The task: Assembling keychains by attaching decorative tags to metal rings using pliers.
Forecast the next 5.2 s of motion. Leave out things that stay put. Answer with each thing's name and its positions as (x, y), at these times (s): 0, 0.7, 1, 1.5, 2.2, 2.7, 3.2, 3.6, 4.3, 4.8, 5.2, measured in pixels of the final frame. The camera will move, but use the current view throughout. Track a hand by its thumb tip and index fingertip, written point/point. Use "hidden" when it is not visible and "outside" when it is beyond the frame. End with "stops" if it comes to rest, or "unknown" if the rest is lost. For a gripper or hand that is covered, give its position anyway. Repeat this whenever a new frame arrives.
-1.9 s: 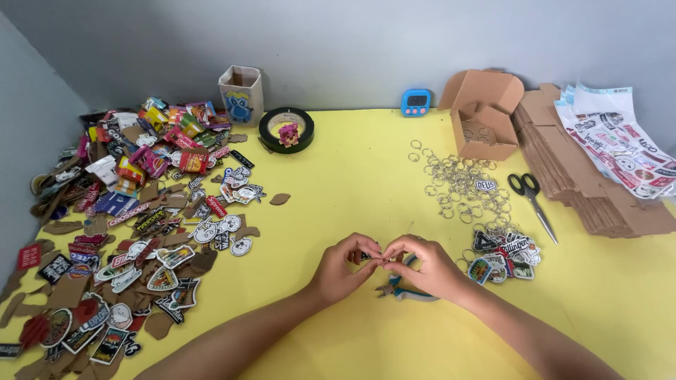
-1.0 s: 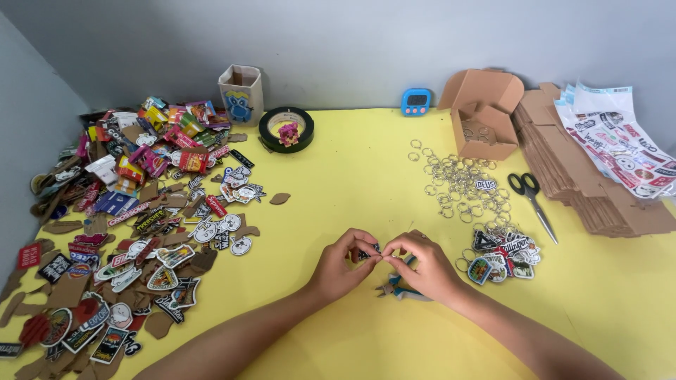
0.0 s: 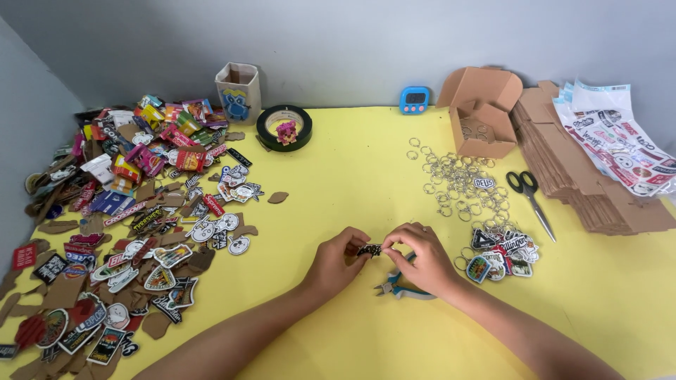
black and white lettered tag: (369, 250) (372, 252) (372, 253) (370, 252) (370, 251) (369, 251) (373, 253) (374, 257) stops
left hand: (368, 258)/(365, 242) (371, 258)/(367, 253) (371, 258)/(368, 254) (369, 256)/(370, 257) (366, 258)/(367, 265) (368, 254)/(367, 252) (368, 256)/(371, 254) (371, 259)/(376, 259) stops

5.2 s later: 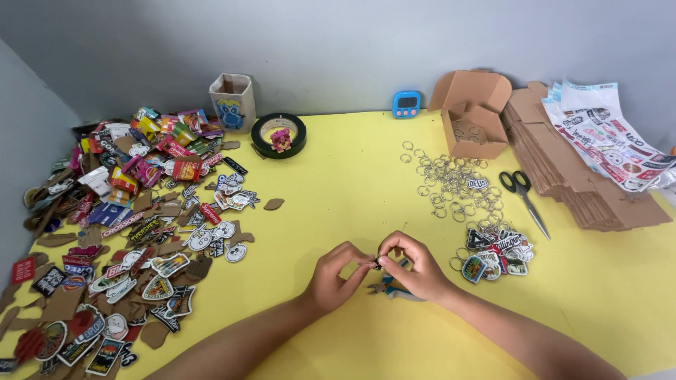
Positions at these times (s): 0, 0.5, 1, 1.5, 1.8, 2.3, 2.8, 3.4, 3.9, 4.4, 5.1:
blue-handled pliers: (393, 287) (393, 287) (393, 287) (393, 287) (393, 287) (393, 287) (410, 258) (403, 256) (397, 265) stops
metal key ring with chain: hidden hidden hidden hidden hidden (369, 268) (368, 267) (374, 274) (375, 279) stops
left hand: (369, 264)/(370, 265) (370, 265)/(368, 265) (375, 268)/(369, 261) (376, 267)/(368, 264) (376, 266)/(373, 261) (370, 255)/(366, 255) (370, 256)/(367, 250) (376, 265)/(374, 260) (377, 271)/(375, 265) stops
right hand: (380, 257)/(381, 259) (380, 256)/(379, 258) (380, 263)/(378, 261) (382, 264)/(379, 258) (386, 262)/(382, 258) (392, 321)/(385, 259) (409, 275)/(401, 251) (400, 259)/(396, 249) (399, 265)/(390, 254) (397, 268)/(388, 255) (393, 269)/(390, 258)

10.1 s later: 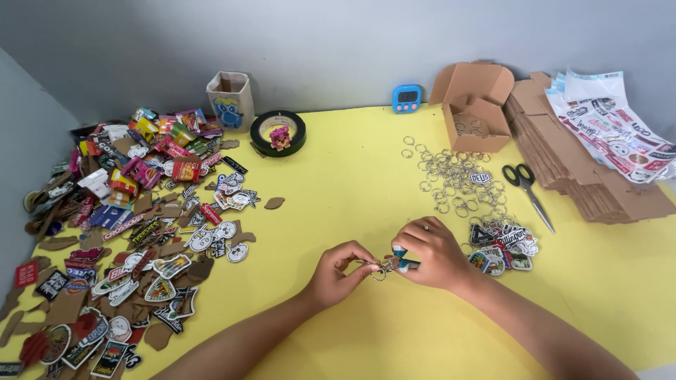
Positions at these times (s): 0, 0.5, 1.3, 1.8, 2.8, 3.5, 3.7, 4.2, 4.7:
black and white lettered tag: (378, 268) (379, 269) (381, 271) (381, 271) (377, 276) (378, 280) stops

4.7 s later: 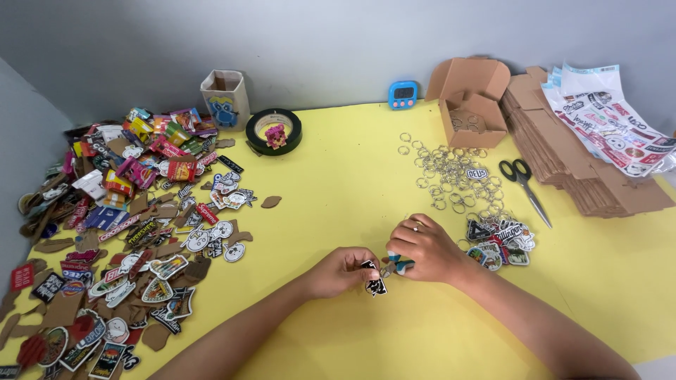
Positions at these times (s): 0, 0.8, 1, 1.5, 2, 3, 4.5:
black and white lettered tag: (373, 280) (372, 282) (372, 281) (373, 281) (372, 281) (372, 278) (364, 250)
left hand: (378, 273)/(377, 272) (378, 275)/(375, 278) (377, 274)/(374, 276) (378, 274)/(375, 275) (377, 273)/(375, 274) (376, 270)/(374, 270) (364, 255)/(364, 256)
right hand: (396, 255)/(394, 252) (405, 250)/(395, 252) (404, 248)/(395, 251) (404, 249)/(396, 251) (402, 245)/(393, 251) (387, 254)/(396, 249) (386, 269)/(392, 248)

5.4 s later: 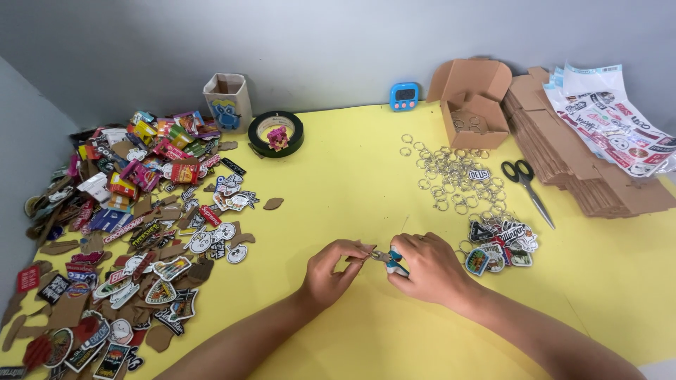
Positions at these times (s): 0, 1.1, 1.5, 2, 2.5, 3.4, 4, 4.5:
black and white lettered tag: (364, 251) (363, 251) (363, 250) (357, 241) (369, 261) (376, 268) (416, 269) (499, 261)
metal key ring with chain: hidden hidden hidden hidden hidden (368, 252) (430, 249) (480, 247)
left hand: (366, 255)/(366, 258) (366, 257)/(361, 262) (364, 256)/(360, 260) (362, 241)/(347, 228) (367, 250)/(358, 243) (373, 260)/(363, 242) (383, 284)/(382, 262) (379, 280)/(384, 278)
right hand: (392, 268)/(397, 258) (388, 270)/(392, 259) (389, 268)/(394, 258) (376, 286)/(379, 238) (377, 264)/(380, 265) (383, 269)/(374, 249) (407, 250)/(404, 238) (486, 243)/(491, 247)

